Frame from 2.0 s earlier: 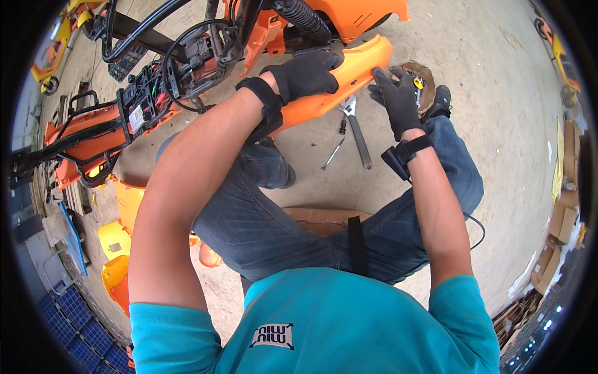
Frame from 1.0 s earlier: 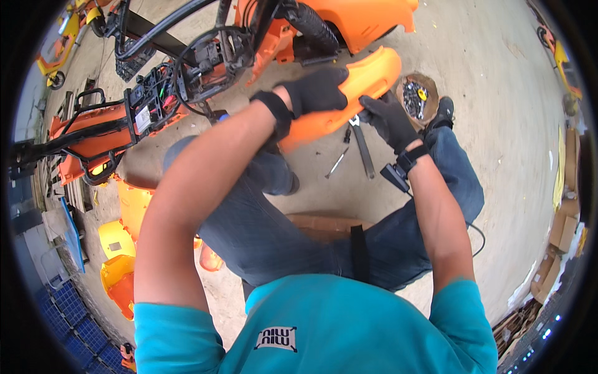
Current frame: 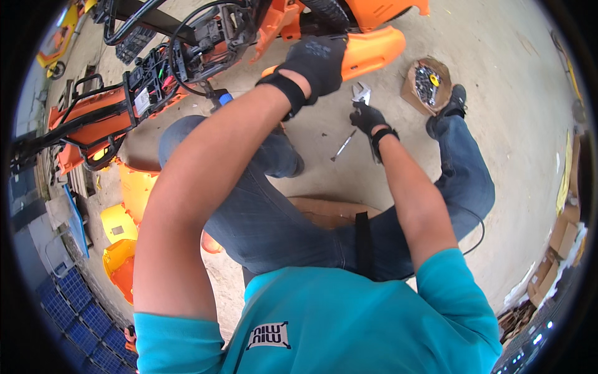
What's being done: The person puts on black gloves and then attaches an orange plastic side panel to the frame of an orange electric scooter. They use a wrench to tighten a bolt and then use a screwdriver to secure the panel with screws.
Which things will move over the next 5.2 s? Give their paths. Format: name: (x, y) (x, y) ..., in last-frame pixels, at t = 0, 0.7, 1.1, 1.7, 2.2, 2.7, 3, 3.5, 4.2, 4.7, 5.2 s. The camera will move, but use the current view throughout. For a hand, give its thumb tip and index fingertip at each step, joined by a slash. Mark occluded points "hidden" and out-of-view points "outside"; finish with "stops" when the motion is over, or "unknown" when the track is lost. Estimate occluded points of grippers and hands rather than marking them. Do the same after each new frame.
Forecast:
orange plastic side panel: (346, 56) (350, 89) (359, 96) (347, 78) (344, 82) (343, 81) (344, 82) (344, 80) (343, 86) (344, 93) (346, 86)
small black-handled screwdriver: hidden hidden hidden (375, 104) (383, 92) (375, 91) (374, 92) (373, 94) (371, 101) (371, 105) hidden
left hand: (331, 70)/(335, 49) (337, 113)/(345, 101) (341, 128)/(355, 105) (344, 93)/(340, 63) (345, 87)/(342, 62) (344, 89)/(339, 63) (343, 90)/(340, 60) (343, 93)/(340, 66) (339, 103)/(337, 79) (337, 111)/(339, 92) (334, 109)/(341, 92)
right hand: (347, 115)/(349, 107) (335, 122)/(341, 114) (337, 125)/(343, 117) (379, 106)/(378, 106) (382, 107)/(391, 96) (374, 101)/(382, 93) (372, 101)/(380, 94) (366, 103)/(378, 97) (361, 101)/(374, 86) (359, 110)/(367, 74) (361, 103)/(372, 84)

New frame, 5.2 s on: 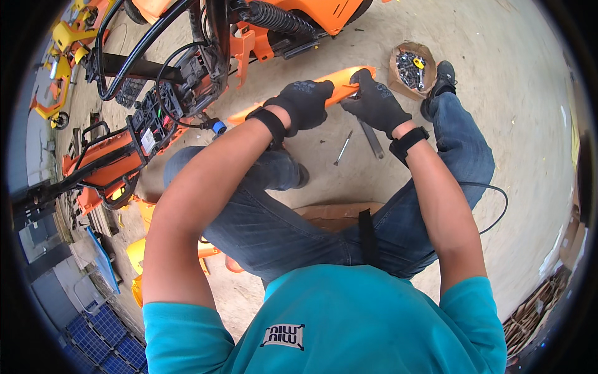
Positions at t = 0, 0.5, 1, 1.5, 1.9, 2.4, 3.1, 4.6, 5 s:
orange plastic side panel: (329, 90) (333, 95) (333, 92) (320, 78) (316, 68) (316, 70) (316, 72) (309, 60) (310, 58)
small black-handled screwdriver: hidden hidden hidden hidden (351, 77) (350, 80) (346, 82) (336, 75) (331, 71)
left hand: (322, 114)/(325, 96) (324, 117)/(320, 104) (313, 97)/(319, 81) (307, 93)/(303, 74) (303, 86)/(294, 71) (302, 85)/(296, 72) (304, 85)/(296, 71) (301, 69)/(300, 64) (298, 66)/(297, 60)
right hand: (347, 103)/(354, 82) (349, 102)/(355, 91) (365, 90)/(371, 98) (359, 72)/(362, 60) (352, 82)/(357, 79) (347, 85)/(353, 78) (341, 84)/(343, 94) (335, 80)/(335, 78) (330, 75)/(331, 71)

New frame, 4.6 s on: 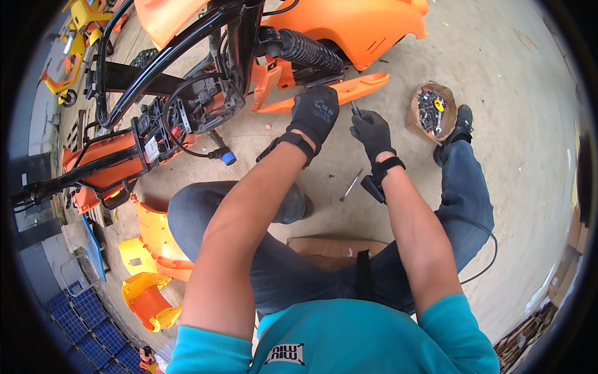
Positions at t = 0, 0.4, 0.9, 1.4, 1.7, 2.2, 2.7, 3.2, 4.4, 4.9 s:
orange plastic side panel: (332, 94) (333, 91) (330, 90) (330, 88) (330, 87) (331, 87) (331, 86) (329, 85) (333, 81) (328, 78)
small black-handled screwdriver: (356, 111) (352, 106) (350, 102) (351, 101) (351, 100) (354, 100) (350, 95) (347, 94) (342, 90) (336, 90)
left hand: (321, 103)/(322, 97) (318, 98)/(318, 91) (319, 96)/(318, 89) (319, 97)/(318, 89) (320, 95)/(319, 89) (318, 93)/(317, 86) (315, 87)/(315, 81) (314, 96)/(313, 77) (316, 95)/(313, 71) (313, 95)/(309, 72)
right hand: (355, 117)/(355, 114) (350, 111)/(352, 106) (350, 108)/(351, 103) (352, 107)/(351, 102) (354, 104)/(351, 102) (348, 98)/(355, 99) (349, 98)/(353, 100) (347, 97)/(352, 99) (340, 89)/(340, 88) (330, 91)/(334, 90)

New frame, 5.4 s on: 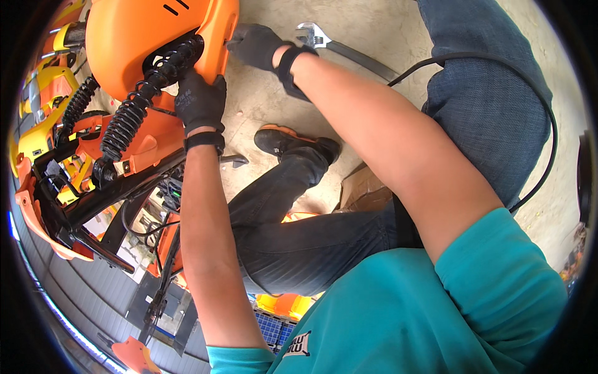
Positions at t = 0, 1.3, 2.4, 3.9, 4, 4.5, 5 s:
left hand: (220, 76)/(197, 71) (220, 80)/(193, 66) (223, 79)/(193, 61) (222, 79)/(193, 61) (221, 77)/(193, 60) (222, 79)/(194, 62) (235, 67)/(221, 43)

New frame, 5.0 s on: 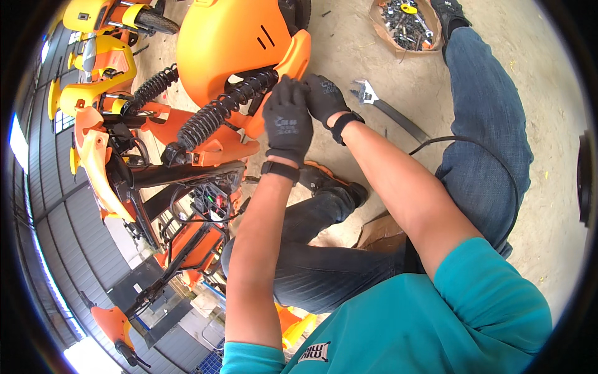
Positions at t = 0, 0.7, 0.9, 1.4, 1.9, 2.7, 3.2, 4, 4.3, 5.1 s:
orange plastic side panel: (285, 79) (275, 91) (275, 92) (276, 92) (274, 93) (274, 92) (285, 82) (283, 83) (285, 84) (276, 92)
small black-handled screwdriver: hidden hidden hidden hidden hidden (307, 96) (300, 83) (304, 84) (306, 89) hidden
left hand: (300, 106)/(293, 83) (306, 91)/(297, 68) (305, 93)/(295, 69) (306, 94)/(295, 65) (310, 92)/(296, 64) (300, 96)/(295, 67) (277, 115)/(274, 91) (272, 113)/(259, 95) (271, 107)/(258, 90) (305, 87)/(302, 63)

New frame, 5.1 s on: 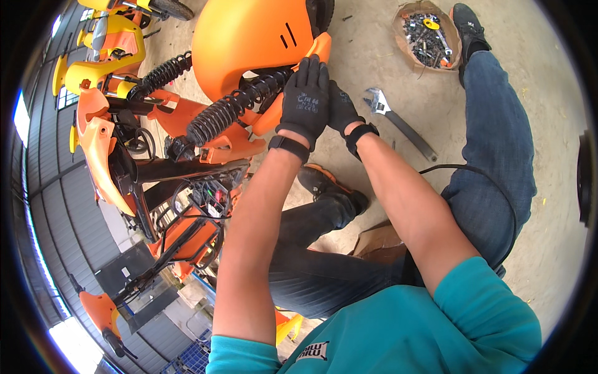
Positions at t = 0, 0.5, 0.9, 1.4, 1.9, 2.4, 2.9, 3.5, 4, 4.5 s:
orange plastic side panel: (292, 92) (292, 91) (291, 98) (293, 100) (292, 101) (290, 101) (308, 83) (305, 82) (306, 84) (303, 87)
left hand: (321, 90)/(321, 65) (323, 87)/(320, 61) (332, 86)/(323, 60) (339, 83)/(326, 58) (332, 85)/(322, 61) (330, 84)/(324, 59) (302, 84)/(319, 59) (294, 81)/(314, 59) stops
right hand: (314, 97)/(322, 91) (317, 98)/(321, 92) (320, 101)/(316, 93) (328, 96)/(324, 85) (323, 98)/(321, 86) (325, 90)/(325, 94) (318, 88)/(319, 85) (315, 89)/(317, 81) (311, 87)/(315, 93) (309, 87)/(306, 99)

